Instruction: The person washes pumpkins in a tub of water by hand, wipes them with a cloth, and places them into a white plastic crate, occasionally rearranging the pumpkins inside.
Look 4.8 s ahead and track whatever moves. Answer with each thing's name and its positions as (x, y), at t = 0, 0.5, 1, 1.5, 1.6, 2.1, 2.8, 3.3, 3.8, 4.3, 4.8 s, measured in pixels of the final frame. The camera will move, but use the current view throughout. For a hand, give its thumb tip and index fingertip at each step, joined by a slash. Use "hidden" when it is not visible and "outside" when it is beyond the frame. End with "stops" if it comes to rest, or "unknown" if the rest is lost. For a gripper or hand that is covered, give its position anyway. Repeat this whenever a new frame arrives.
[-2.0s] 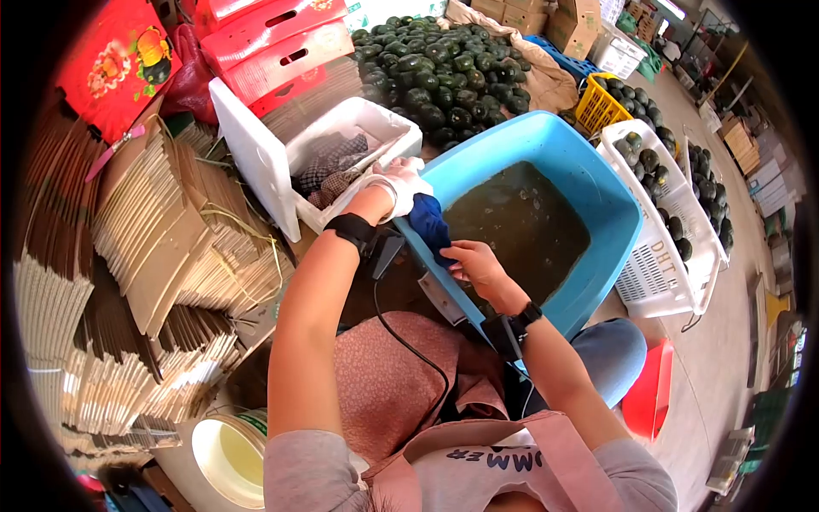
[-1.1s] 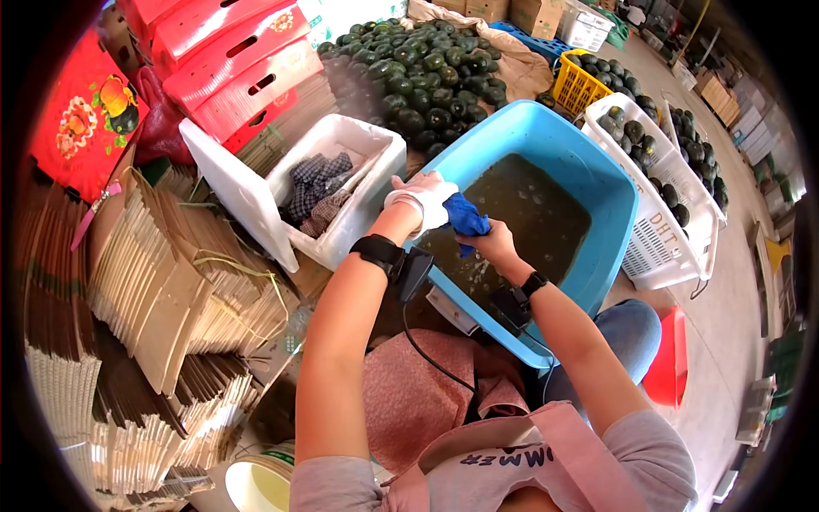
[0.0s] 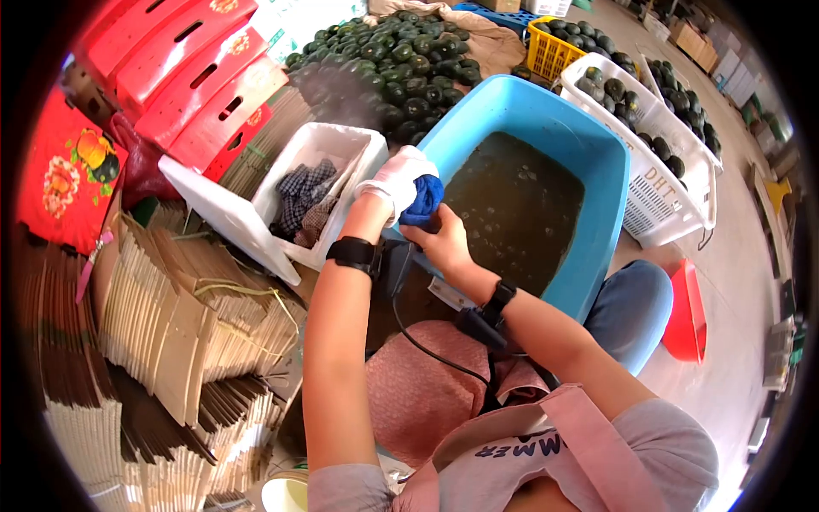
blue cloth: (424, 201) (402, 240) (409, 244) (421, 240) (426, 240) (429, 241) (439, 237) (440, 236) (426, 237) (430, 225) (422, 227)
left hand: (417, 176)/(434, 174) (404, 233)/(408, 216) (386, 250)/(381, 237) (412, 218)/(415, 216) (418, 220)/(419, 220) (415, 226)/(406, 224) (428, 231)/(420, 224) (427, 224)/(427, 222) (416, 223)/(406, 221) (425, 208)/(421, 213) (428, 208)/(426, 211)
right hand: (402, 226)/(421, 220) (371, 295)/(370, 275) (562, 186)/(552, 175) (595, 218)/(588, 197) (600, 220)/(594, 202) (623, 238)/(614, 211) (615, 246)/(611, 222) (609, 246)/(606, 224) (574, 250)/(563, 229) (447, 221)/(446, 202) (444, 212)/(440, 205)

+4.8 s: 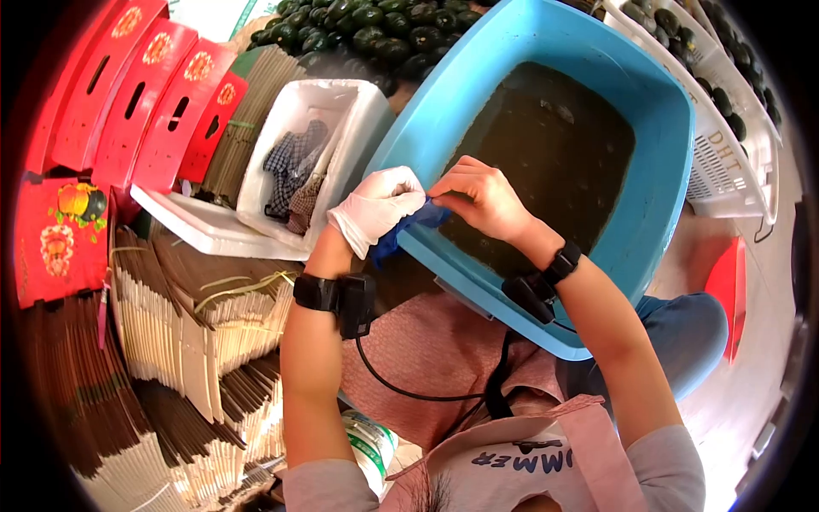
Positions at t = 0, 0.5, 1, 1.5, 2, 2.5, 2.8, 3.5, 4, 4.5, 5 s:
left hand: (420, 195)/(418, 198) (422, 198)/(421, 201) (418, 191)/(418, 196) (415, 183)/(417, 188) (416, 185)/(417, 190) (417, 185)/(416, 188) (415, 184)/(416, 187) (416, 181)/(415, 183) stops
right hand: (442, 199)/(435, 192) (440, 197)/(435, 191) (439, 199)/(439, 198) (443, 195)/(441, 187) (442, 196)/(438, 193) (432, 197)/(432, 186) (433, 195)/(434, 190) (432, 198)/(432, 188) (429, 198)/(428, 198) (425, 196)/(424, 194) (441, 215)/(436, 210)

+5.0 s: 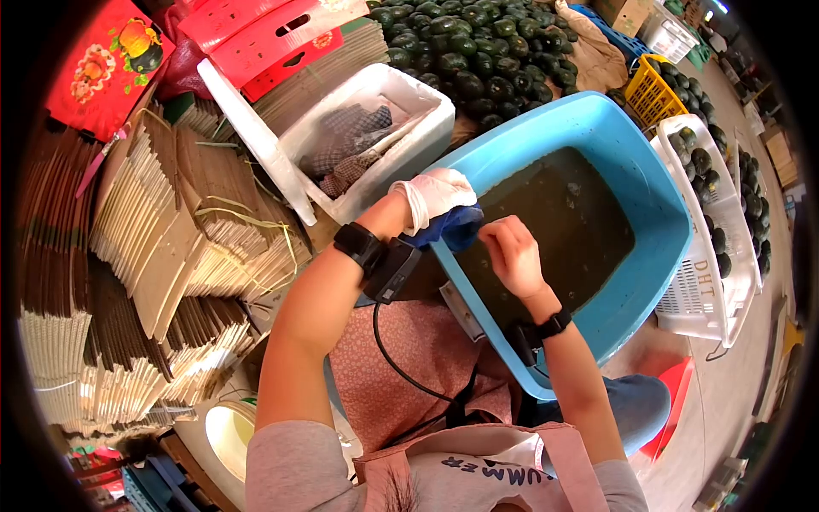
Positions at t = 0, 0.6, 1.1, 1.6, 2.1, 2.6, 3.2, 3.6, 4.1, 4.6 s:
blue cloth: (453, 227) (451, 229) (453, 227) (455, 228) (455, 226) (420, 232) stops
left hand: (474, 196)/(469, 198) (469, 200)/(469, 201) (471, 197)/(473, 191) (469, 199)/(473, 188) (467, 195)/(471, 187) (564, 296)/(568, 272) (552, 246)/(552, 222) (565, 291)/(561, 260) (572, 350)/(555, 333) (749, 265)/(737, 259)
right hand: (484, 233)/(485, 228) (480, 214)/(481, 211) (479, 216)/(479, 206) (477, 213)/(476, 210) (502, 235)/(502, 234) (617, 245)/(605, 251) (571, 260)/(579, 240) (643, 284)/(641, 287) (672, 482)/(668, 486) (711, 462)/(704, 468)

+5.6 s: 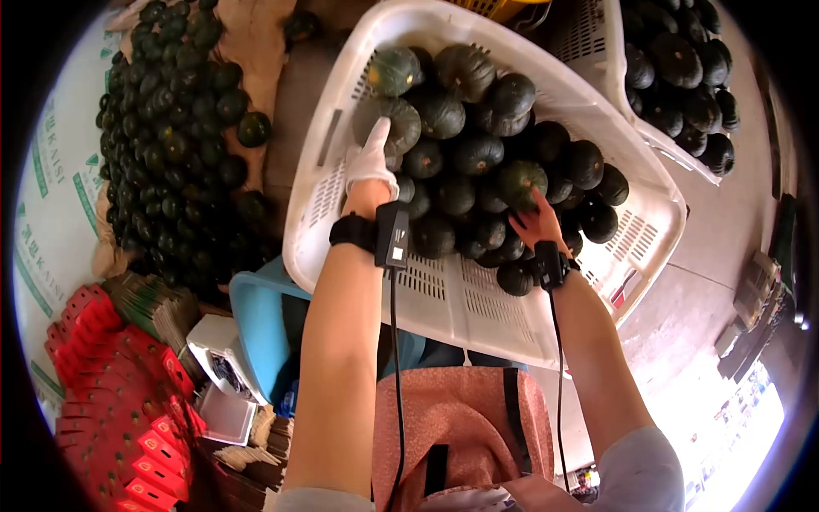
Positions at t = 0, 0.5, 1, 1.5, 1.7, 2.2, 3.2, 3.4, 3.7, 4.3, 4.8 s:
large grey-green pumpkin: (388, 124) (348, 224) (383, 288) (401, 320) hidden hidden hidden hidden hidden hidden hidden
green pumpkin: (521, 183) (469, 291) (388, 336) hidden hidden hidden hidden hidden hidden hidden hidden
dark green pumpkin: hidden hidden (380, 232) (383, 231) (382, 227) (349, 323) (381, 327) hidden hidden hidden hidden
brownish green pumpkin: (375, 156) (375, 156) (375, 156) (375, 156) (375, 156) (375, 156) (375, 156) (368, 155) (356, 247) (359, 318) hidden
ribbed dark pumpkin: (465, 72) (465, 72) (465, 72) (465, 72) (465, 72) (465, 72) (465, 72) (465, 72) (465, 72) (420, 94) (396, 336)
left hand: (381, 118)/(365, 141) (358, 231)/(321, 211) (376, 348)/(372, 338) (372, 313)/(366, 311) (367, 294)/(362, 292) (343, 316)/(354, 299) (353, 313)/(348, 303) (374, 302)/(372, 293) (329, 332)/(310, 314) (344, 306)/(341, 312) (299, 303)/(290, 285)
right hand: (533, 186)/(527, 193) (476, 308)/(480, 255) (376, 354)/(363, 344) (383, 235)/(408, 219) (367, 236)/(399, 212) (360, 347)/(348, 292) (323, 276)/(309, 264) (364, 168)/(354, 142) (336, 261)/(352, 217) (407, 124)/(420, 85) (380, 352)/(377, 346)

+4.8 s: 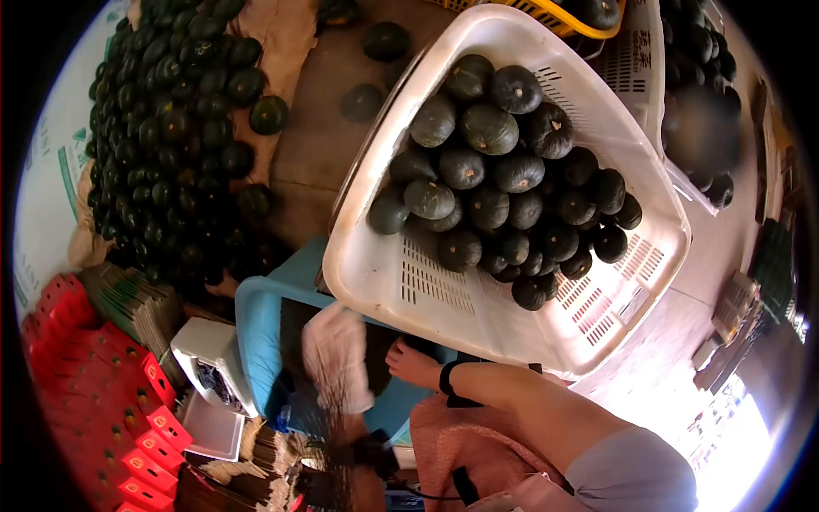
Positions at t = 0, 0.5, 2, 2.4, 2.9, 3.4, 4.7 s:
smooth dark green pumpkin: (388, 212) (388, 212) (400, 203) (368, 308) (385, 347) hidden hidden
dark green pumpkin: (517, 173) (517, 173) (515, 165) (493, 321) (426, 349) hidden hidden
dark green pumpkin: hidden hidden (441, 208) (441, 208) (441, 208) (439, 207) (377, 348)
dark green pumpkin: (488, 207) (488, 207) (488, 207) (488, 207) (488, 207) (489, 201) (418, 363)
left hand: (354, 321)/(338, 298) (438, 186)/(405, 189) (401, 220)/(396, 188) (404, 317)/(328, 286) (390, 349)/(374, 342) (425, 191)/(415, 210) (388, 340)/(370, 330)
right hand: (402, 367)/(398, 360) (488, 133)/(519, 107) (508, 174)/(502, 156) (498, 328)/(510, 298) (419, 369)/(412, 359) (480, 206)/(506, 179) (433, 380)/(418, 371)

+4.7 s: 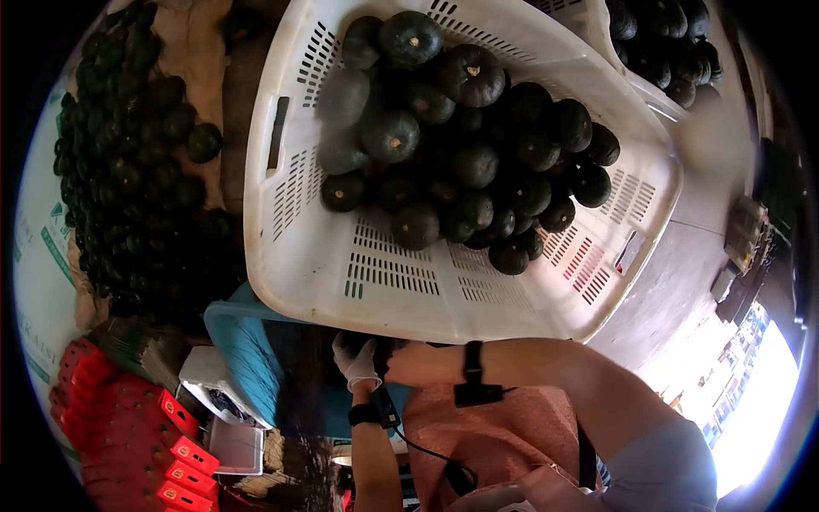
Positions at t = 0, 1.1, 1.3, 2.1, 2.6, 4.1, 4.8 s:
small dark pumpkin: (415, 225) (424, 220) (316, 363) hidden hidden hidden hidden
dark green pumpkin: (475, 165) (506, 314) (428, 402) hidden hidden hidden hidden
round blue-green pumpkin: (411, 40) (411, 40) (411, 40) (411, 40) (411, 40) (411, 40) (351, 382)
left hand: (363, 334)/(345, 327) (442, 240)/(406, 196) (363, 356)/(287, 330) (362, 344)/(355, 334) (387, 268)/(363, 246) (344, 357)/(353, 343) (314, 375)/(342, 347)
right hand: (404, 373)/(388, 365) (508, 336)/(504, 278) (437, 420)/(414, 393) (349, 241)/(342, 233) (394, 155)/(378, 118) (325, 307)/(320, 272) (341, 201)/(358, 160)

